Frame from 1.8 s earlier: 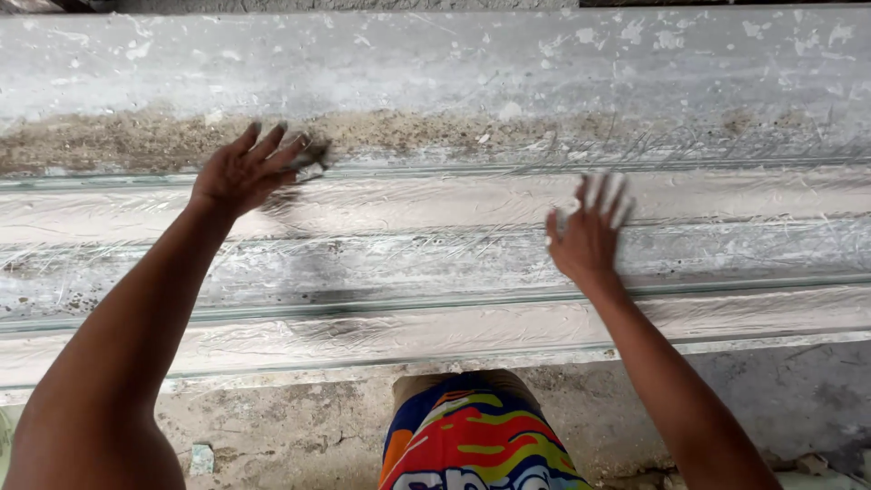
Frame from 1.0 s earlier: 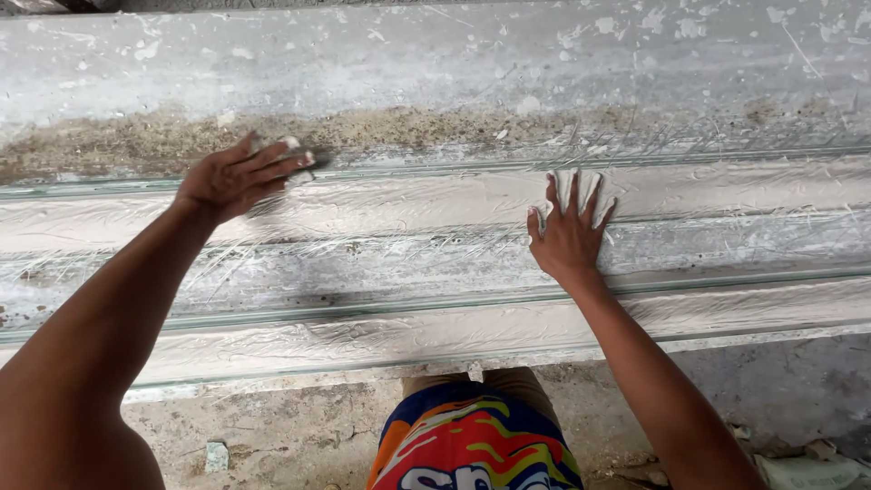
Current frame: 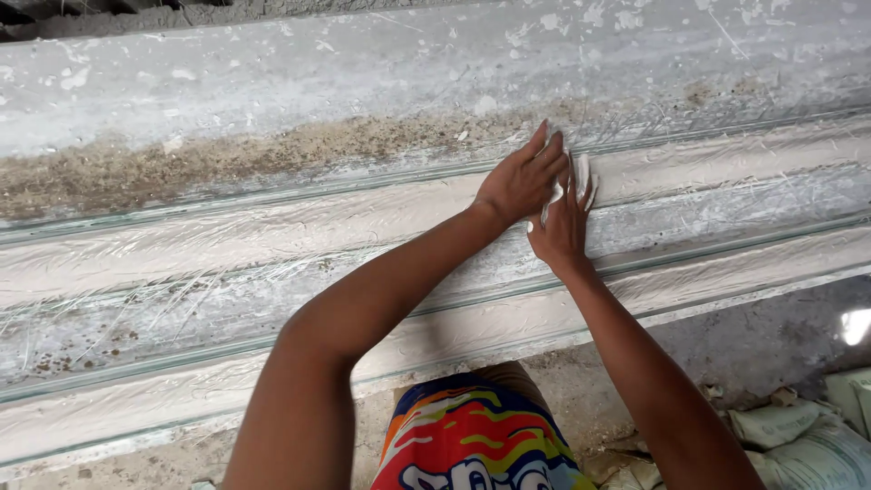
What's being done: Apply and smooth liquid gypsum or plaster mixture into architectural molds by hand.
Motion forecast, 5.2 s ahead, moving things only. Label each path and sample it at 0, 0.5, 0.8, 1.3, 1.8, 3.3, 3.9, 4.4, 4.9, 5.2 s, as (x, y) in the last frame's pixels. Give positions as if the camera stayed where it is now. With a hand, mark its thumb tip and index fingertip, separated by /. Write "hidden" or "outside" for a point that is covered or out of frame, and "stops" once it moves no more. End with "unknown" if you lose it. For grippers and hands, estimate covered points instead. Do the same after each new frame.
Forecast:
left hand: (536, 192)/(540, 163) (287, 202)/(318, 191) (216, 216)/(250, 200) (286, 178)/(328, 180) (492, 175)/(529, 163) (559, 170)/(585, 143) (712, 153)/(749, 134) (681, 165)/(684, 148) (781, 155)/(817, 134) (811, 142)/(838, 123)
right hand: (535, 201)/(562, 165) (501, 206)/(514, 171) (532, 196)/(562, 166) (463, 207)/(471, 171) (571, 203)/(599, 169) (790, 148)/(811, 121) (762, 176)/(791, 149) (771, 181)/(797, 151) (867, 176)/outside outside

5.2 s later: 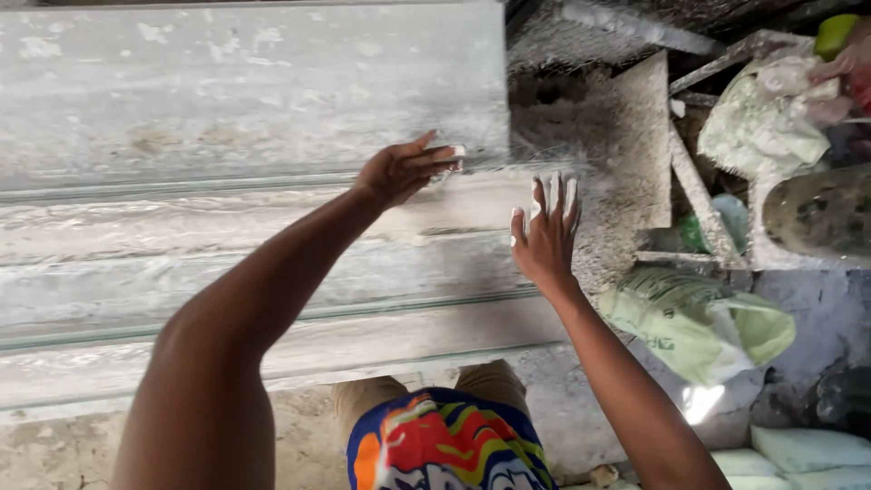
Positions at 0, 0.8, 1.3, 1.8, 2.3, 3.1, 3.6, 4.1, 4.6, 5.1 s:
left hand: (424, 184)/(454, 167) (532, 187)/(554, 172) (301, 206)/(286, 178) (476, 198)/(460, 167) (575, 218)/(558, 168) (539, 185)/(530, 196) (433, 207)/(415, 198) (538, 206)/(508, 186) (555, 225)/(547, 234) (516, 213)/(516, 225)
right hand: (516, 213)/(538, 179) (576, 168)/(578, 158) (517, 207)/(513, 178) (567, 187)/(575, 156) (554, 151)/(545, 159) (566, 182)/(557, 150) (546, 184)/(539, 167) (541, 170)/(537, 166) (537, 164)/(538, 156) (550, 167)/(554, 157)

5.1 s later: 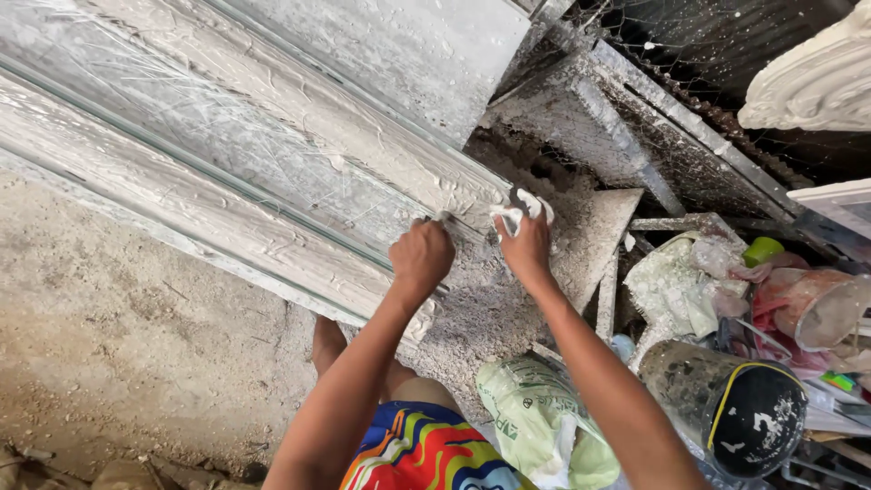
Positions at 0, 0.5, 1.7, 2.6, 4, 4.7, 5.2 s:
left hand: (442, 231)/(437, 244) (409, 220)/(404, 222) (211, 100)/(208, 101) outside outside outside outside
right hand: (496, 220)/(506, 217) (421, 204)/(418, 158) (206, 73)/(200, 25) outside outside outside outside

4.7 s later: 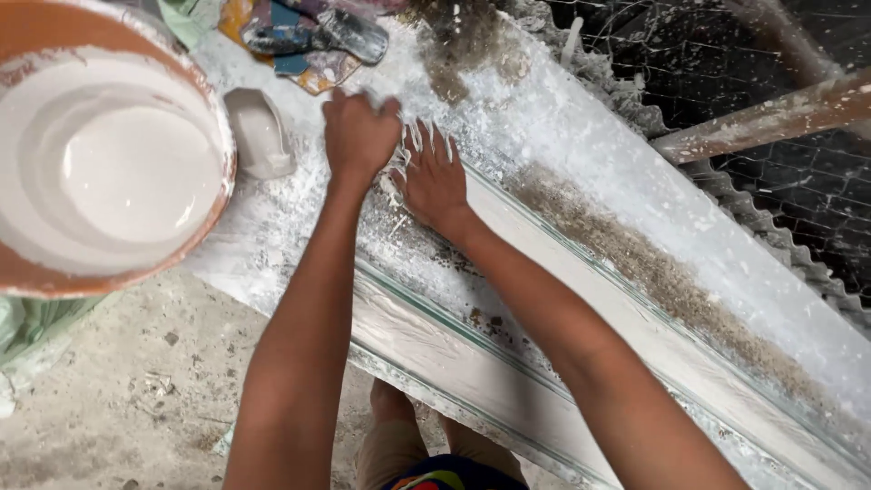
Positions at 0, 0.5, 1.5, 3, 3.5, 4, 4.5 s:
left hand: (392, 102)/(371, 107) (403, 133)/(388, 139) (734, 464)/(721, 439) outside outside outside outside
right hand: (388, 171)/(405, 128) (422, 205)/(457, 175) (707, 464)/(721, 434) outside outside outside outside

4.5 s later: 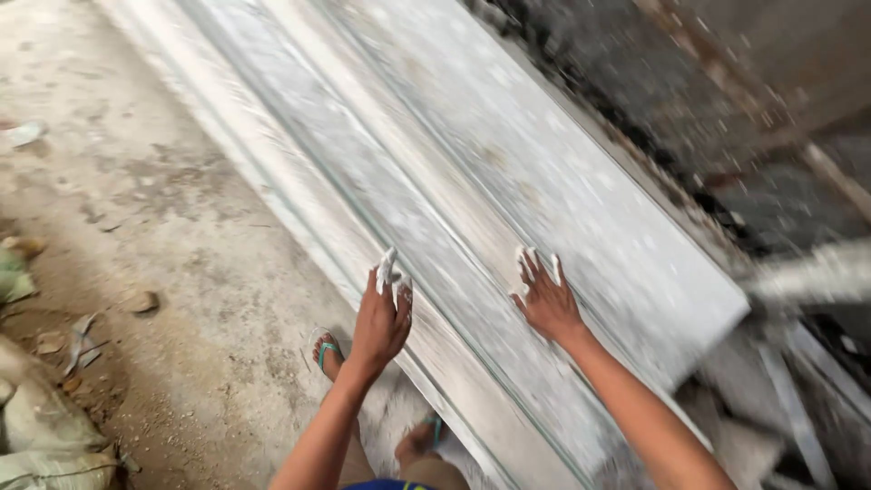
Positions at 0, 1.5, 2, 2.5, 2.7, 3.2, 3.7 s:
left hand: (407, 292)/(393, 260) outside outside outside outside outside outside
right hand: (508, 295)/(517, 259) outside outside outside outside outside outside

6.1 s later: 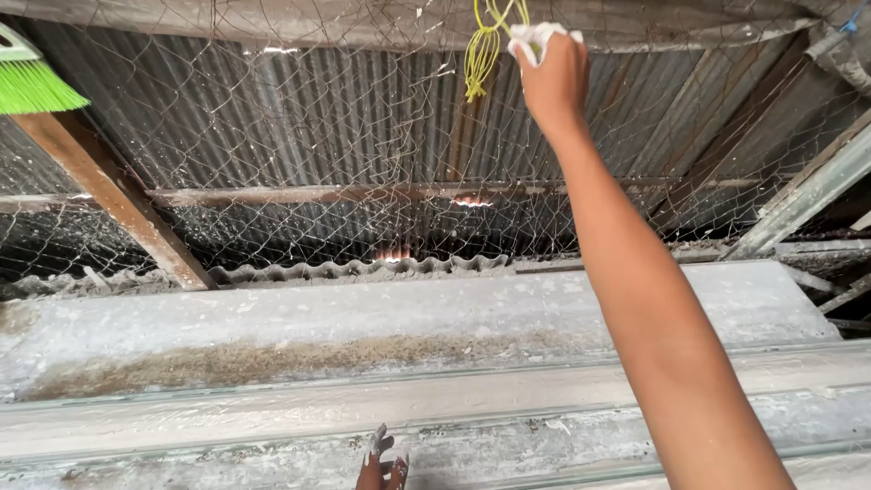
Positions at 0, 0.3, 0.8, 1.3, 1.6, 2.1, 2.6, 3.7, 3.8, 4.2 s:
yellow string loop: (520, 16) (432, 190) (327, 398) outside outside outside outside outside outside hidden
yellow string loop: (520, 16) (434, 190) (331, 396) outside outside outside outside outside outside hidden
left hand: (396, 480)/(379, 445) (395, 486)/(378, 451) (339, 483)/(326, 459) outside outside outside outside outside outside outside
right hand: (517, 43)/(520, 32) (529, 45)/(540, 35) (356, 406)/(355, 402) outside outside outside outside outside outside outside

